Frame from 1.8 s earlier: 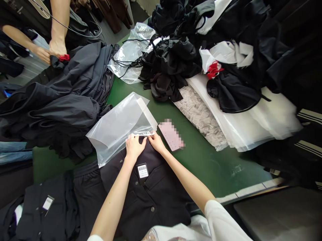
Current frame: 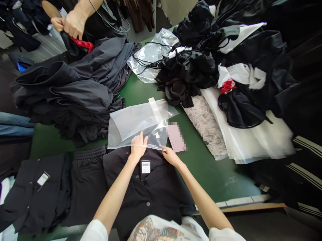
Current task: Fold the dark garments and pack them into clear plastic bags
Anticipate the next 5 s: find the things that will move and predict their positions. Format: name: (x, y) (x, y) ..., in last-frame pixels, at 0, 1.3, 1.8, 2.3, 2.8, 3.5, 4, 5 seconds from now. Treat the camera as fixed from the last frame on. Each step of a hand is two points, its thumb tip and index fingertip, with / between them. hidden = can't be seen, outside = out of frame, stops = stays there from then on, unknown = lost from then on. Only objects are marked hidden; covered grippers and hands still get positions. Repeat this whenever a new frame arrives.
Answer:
clear plastic bag: (140, 125) (126, 132) (126, 134) (126, 134) (125, 136) (124, 137) (120, 141) (129, 134)
folded dark buttoned shirt with tag: (146, 185) (135, 190) (131, 192) (135, 190) (126, 193) (120, 193) (128, 191) (145, 192)
left hand: (147, 138)/(141, 132) (105, 155)/(107, 150) (109, 160)/(107, 152) (108, 160)/(103, 151) (117, 152)/(121, 151) (116, 152)/(122, 155) (118, 161)/(122, 163) (115, 165)/(115, 161)
right hand: (162, 150)/(155, 146) (107, 176)/(111, 172) (110, 180)/(112, 174) (114, 179)/(119, 173) (116, 178)/(120, 172) (114, 164)/(113, 157) (121, 165)/(118, 160) (169, 143)/(177, 133)

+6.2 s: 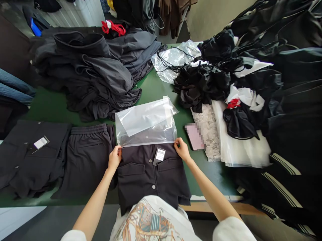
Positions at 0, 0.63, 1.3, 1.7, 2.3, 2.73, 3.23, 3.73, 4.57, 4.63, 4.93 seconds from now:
clear plastic bag: (146, 123) (149, 134) (149, 128) (148, 131) (152, 140) (152, 137) (152, 140) (149, 142) (147, 140) stops
left hand: (121, 150)/(122, 149) (120, 163)/(121, 163) (125, 153)/(131, 149) (122, 155)/(122, 151) (123, 168)/(123, 164) (137, 181)/(141, 168) (138, 181)/(140, 172) (140, 179)/(140, 165) (180, 178)/(182, 166) (179, 178)/(181, 165) (177, 175)/(179, 162)
right hand: (175, 144)/(176, 144) (180, 155)/(180, 154) (173, 142)/(170, 141) (178, 146)/(178, 143) (184, 160)/(182, 158) (170, 156)/(167, 154) (124, 166)/(122, 166) (135, 178)/(128, 168) (181, 156)/(176, 151) (181, 154)/(176, 151) (181, 155)/(178, 155)

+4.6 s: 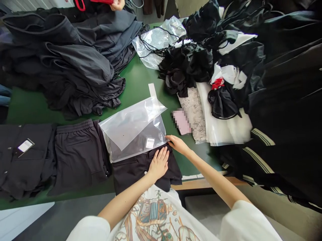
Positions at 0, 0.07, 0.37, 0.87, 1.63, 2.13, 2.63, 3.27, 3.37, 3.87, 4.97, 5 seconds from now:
clear plastic bag: (134, 131) (133, 130) (134, 129) (142, 130) (140, 131) (140, 131) (141, 144) (139, 122) (139, 123) (138, 123) (149, 161) (148, 158)
folded dark buttoned shirt with tag: (142, 157) (141, 157) (142, 156) (144, 155) (143, 155) (142, 156) (143, 162) (142, 138) (142, 135) (141, 138) (149, 166) (149, 165)
left hand: (168, 162)/(169, 151) (167, 162)/(168, 150) (165, 160)/(166, 147) (154, 167)/(158, 162) (142, 153)/(143, 146) (112, 155)/(111, 150) (112, 178)/(114, 171) (114, 150)/(117, 148) (115, 153)/(118, 151) (114, 157)/(117, 152) (123, 186)/(124, 182) (123, 183)/(125, 179)
right hand: (168, 142)/(163, 138) (168, 140)/(164, 137) (168, 141)/(166, 141) (172, 152)/(170, 151) (171, 153)/(170, 151) (169, 153)/(167, 153) (173, 168)/(173, 171) (170, 142)/(171, 137) (171, 144)/(170, 140) (169, 149)/(167, 149) (177, 190)/(174, 182) (176, 186)/(173, 180)

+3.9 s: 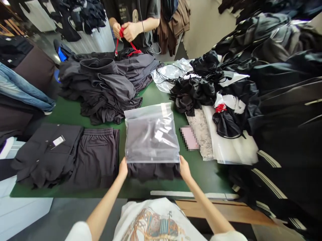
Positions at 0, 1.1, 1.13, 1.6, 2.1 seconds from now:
clear plastic bag: (151, 134) (157, 170) (157, 167) (155, 160) (158, 168)
folded dark buttoned shirt with tag: (152, 147) (157, 177) (156, 175) (155, 162) (159, 172)
left hand: (127, 161)/(129, 158) (130, 193)/(131, 190) (130, 189)/(132, 186) (129, 188)/(132, 187) (137, 186)/(135, 184)
right hand: (178, 160)/(175, 160) (184, 205)/(181, 198) (183, 200)/(180, 194) (188, 198)/(184, 192) (187, 196)/(183, 194)

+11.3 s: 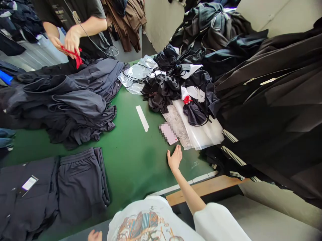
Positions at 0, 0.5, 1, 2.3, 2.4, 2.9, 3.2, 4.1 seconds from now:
folded dark elastic-waist shorts: (80, 186) (84, 185) (89, 188) (115, 189) (113, 189) (111, 187) (110, 187) (104, 160)
left hand: (98, 225)/(97, 216) (90, 196)/(86, 192) (88, 215)/(86, 203) (88, 168)/(91, 169) (87, 171)/(90, 172) (88, 178)/(93, 180) (81, 177)/(85, 174) (53, 182)/(59, 166)
right hand: (169, 151)/(179, 145) (116, 187)/(114, 180) (99, 188)/(103, 185) (90, 176)/(90, 166) (90, 179)/(91, 171) (97, 192)/(97, 192) (100, 174)/(95, 165) (113, 171)/(121, 160)

